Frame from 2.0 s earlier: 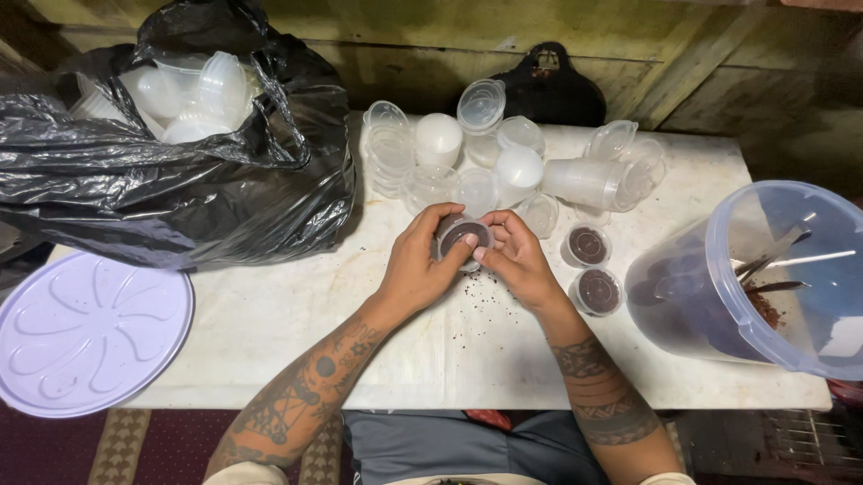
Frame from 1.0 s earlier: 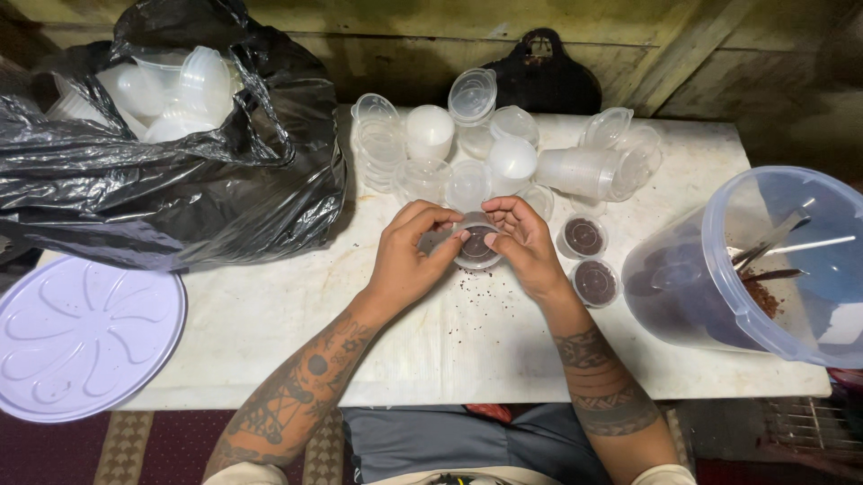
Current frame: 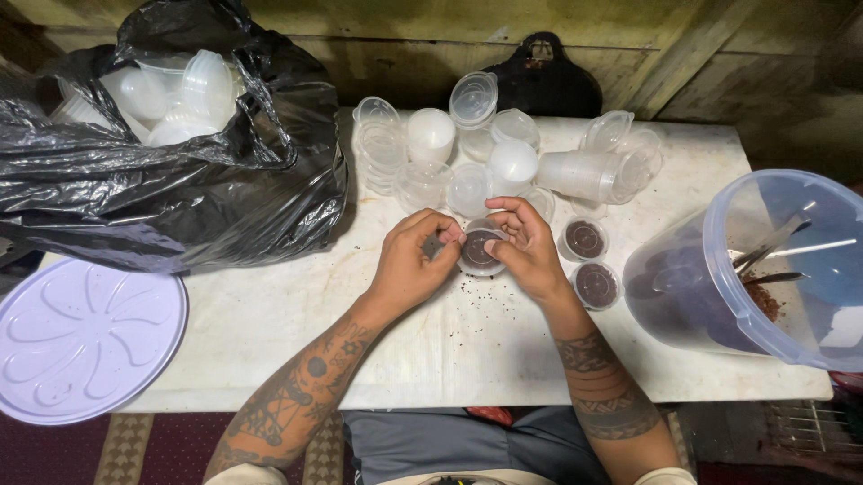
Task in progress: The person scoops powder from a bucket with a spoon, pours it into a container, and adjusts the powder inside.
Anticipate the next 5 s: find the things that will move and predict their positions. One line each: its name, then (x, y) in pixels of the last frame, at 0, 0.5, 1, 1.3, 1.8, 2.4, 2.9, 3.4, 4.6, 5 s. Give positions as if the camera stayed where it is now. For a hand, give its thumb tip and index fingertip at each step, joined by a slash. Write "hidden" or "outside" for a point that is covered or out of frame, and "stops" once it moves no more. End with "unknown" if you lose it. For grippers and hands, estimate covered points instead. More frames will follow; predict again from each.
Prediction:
small lidded plastic cup of dark powder: (481, 248) (485, 243) (481, 245) (476, 237) (476, 226) (459, 210) (534, 202) (588, 190) (602, 234) (599, 233)
left hand: (457, 242)/(460, 238) (459, 244)/(454, 246) (481, 265)/(470, 222) (471, 244)/(447, 200) (474, 254)/(459, 220) (465, 236)/(439, 211) (530, 238)/(519, 204) (577, 223)/(578, 188) (595, 261)/(595, 221) (505, 188)/(517, 182)
right hand: (485, 247)/(488, 204) (486, 232)/(491, 202) (489, 230)/(487, 209) (492, 225)/(482, 209) (496, 220)/(487, 205) (485, 226)/(474, 217) (475, 234)/(471, 223) (519, 256)/(517, 238) (784, 299)/(773, 297) (781, 297)/(769, 294)

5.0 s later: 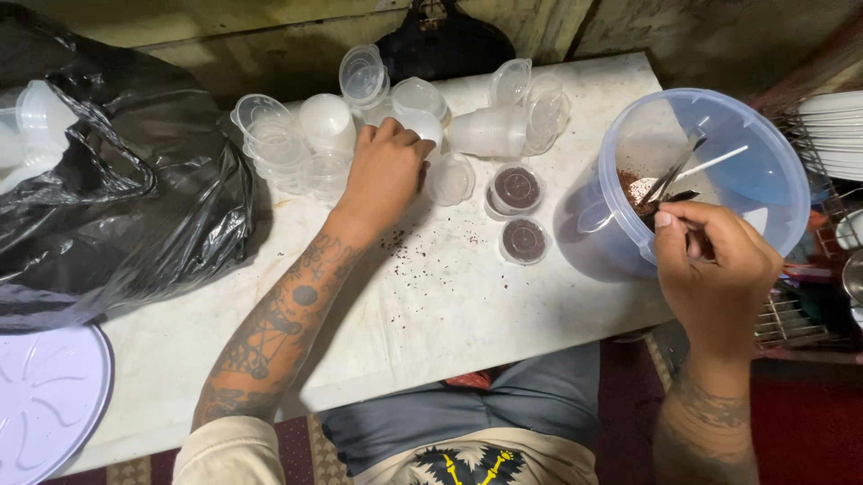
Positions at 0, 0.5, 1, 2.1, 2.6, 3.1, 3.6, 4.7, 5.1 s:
empty clear plastic cup with hinged lid: hidden hidden hidden (396, 193) (426, 190) (432, 189) (423, 196) (403, 210) (420, 192)
left hand: (415, 161)/(426, 152) (411, 158)/(416, 163) (378, 167)/(412, 153) (350, 207)/(360, 182) (391, 227)/(378, 175) (354, 197)/(335, 169) (365, 198)/(341, 150) (393, 216)/(356, 163) (398, 217)/(352, 157)
right hand: (676, 217)/(665, 216) (672, 215)/(665, 211) (675, 212)/(672, 207) (377, 222)/(410, 148) (414, 201)/(441, 156) (426, 197)/(442, 157) (419, 209)/(422, 167) (393, 238)/(403, 172) (409, 206)/(421, 163)

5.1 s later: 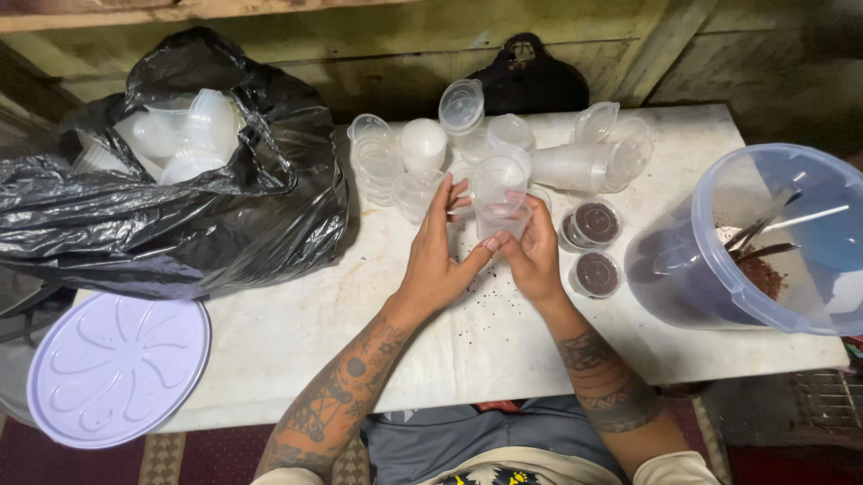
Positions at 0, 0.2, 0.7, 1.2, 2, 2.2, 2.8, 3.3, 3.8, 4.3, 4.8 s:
empty clear plastic cup with hinged lid: (499, 220) (495, 223) (483, 230) (484, 249) (491, 254) (488, 254) (490, 253) (497, 254) (494, 249) (486, 255) (495, 248)
left hand: (491, 241)/(454, 182) (478, 229)/(475, 201) (471, 223)/(469, 221) (479, 231)/(479, 225) (484, 238)/(487, 228) (486, 240)/(487, 223) (491, 244)/(492, 225) (494, 244)/(495, 222) (507, 268)/(501, 216) (473, 230)/(459, 202) (505, 245)/(482, 225)
right hand: (497, 232)/(509, 193) (498, 235)/(496, 200) (505, 230)/(483, 206) (491, 228)/(497, 228) (495, 224)/(496, 226) (495, 224)/(500, 226) (499, 224)/(503, 226) (505, 220)/(505, 226) (507, 221)/(507, 226) (497, 228)/(495, 232) (521, 218)/(516, 217)

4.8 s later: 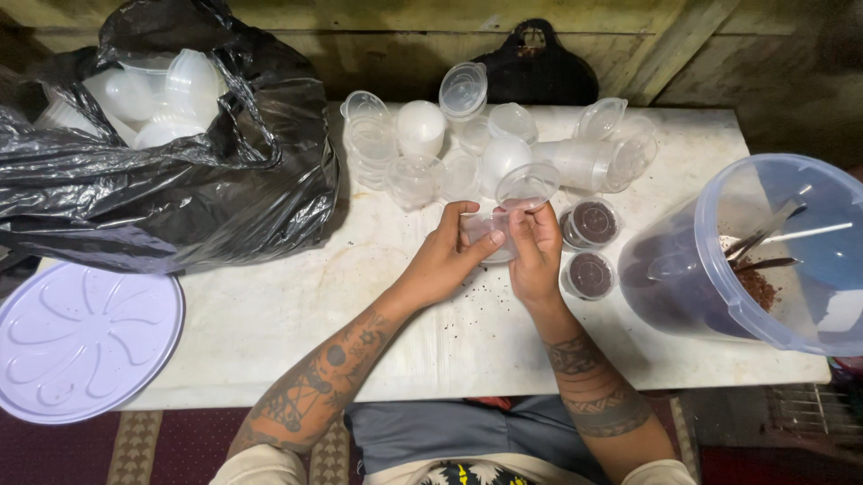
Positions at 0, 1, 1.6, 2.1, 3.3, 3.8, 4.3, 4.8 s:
empty clear plastic cup with hinged lid: (488, 236) (464, 215) (472, 209) (473, 212) (469, 217) (471, 218) (478, 215) (472, 205)
left hand: (499, 233)/(476, 210) (481, 236)/(446, 179) (461, 231)/(474, 182) (468, 230)/(469, 175) (469, 228)/(474, 181) (470, 239)/(477, 181) (482, 243)/(476, 176) (482, 225)/(462, 174)
right hand: (518, 205)/(513, 204) (513, 217)/(502, 198) (495, 229)/(496, 219) (494, 228)/(497, 219) (489, 230)/(492, 224) (494, 222)/(494, 222) (502, 217)/(502, 214) (505, 214)/(499, 209)

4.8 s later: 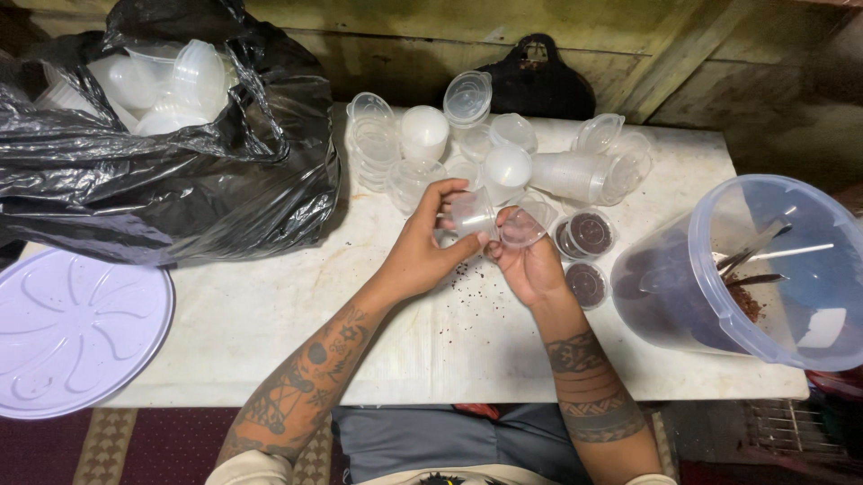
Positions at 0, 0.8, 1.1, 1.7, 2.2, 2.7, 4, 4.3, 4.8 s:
empty clear plastic cup with hinged lid: (473, 216) (464, 200) (452, 191) (481, 256) (474, 259) (478, 263) (494, 267) (501, 256) (501, 226)
left hand: (484, 235)/(467, 184) (460, 201)/(450, 189) (446, 189)/(435, 177) (473, 246)/(470, 246) (459, 236)/(466, 211) (459, 225)/(477, 214) (467, 225)/(475, 224) (464, 223)/(474, 219) (462, 220)/(470, 212)
right hand: (504, 226)/(499, 221) (517, 213)/(518, 214) (506, 219)/(509, 214) (522, 220)/(523, 217) (508, 224)/(514, 219) (512, 221)/(520, 213) (525, 213)/(513, 213) (532, 213)/(515, 214) (516, 216)/(511, 211)

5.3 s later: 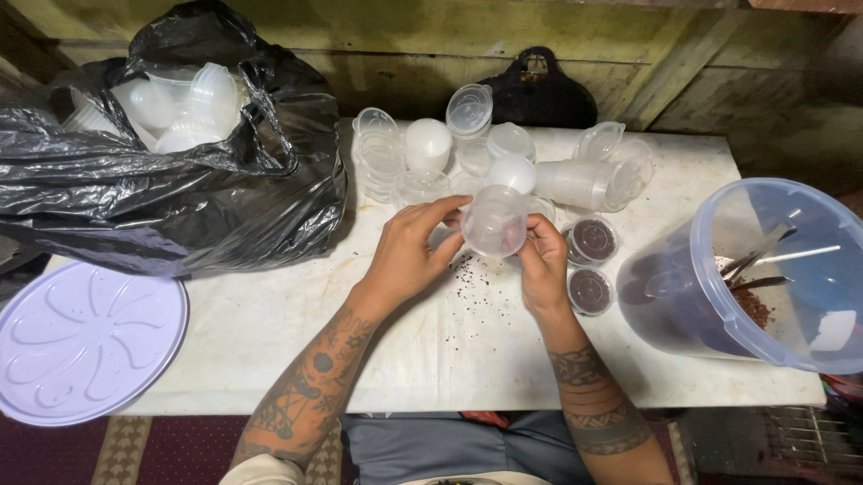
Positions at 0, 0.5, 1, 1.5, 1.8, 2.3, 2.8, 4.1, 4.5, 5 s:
empty clear plastic cup with hinged lid: (494, 222) (473, 216) (483, 184) (498, 179) (503, 184) (514, 169) (513, 163) (474, 220) (478, 221) (488, 228)
left hand: (464, 234)/(470, 202) (476, 241)/(453, 181) (469, 239)/(452, 178) (469, 245)/(462, 186) (470, 244)/(458, 182) (472, 248)/(470, 201) (467, 240)/(478, 229) (467, 243)/(468, 189) (469, 246)/(460, 182) (484, 261)/(473, 211)
right hand: (512, 231)/(511, 230) (503, 238)/(501, 233) (513, 229)/(510, 225) (508, 231)/(504, 226) (506, 231)/(504, 226) (515, 229)/(510, 228) (513, 231)/(510, 232) (519, 235)/(533, 207) (524, 232)/(524, 227) (504, 257)/(503, 212)

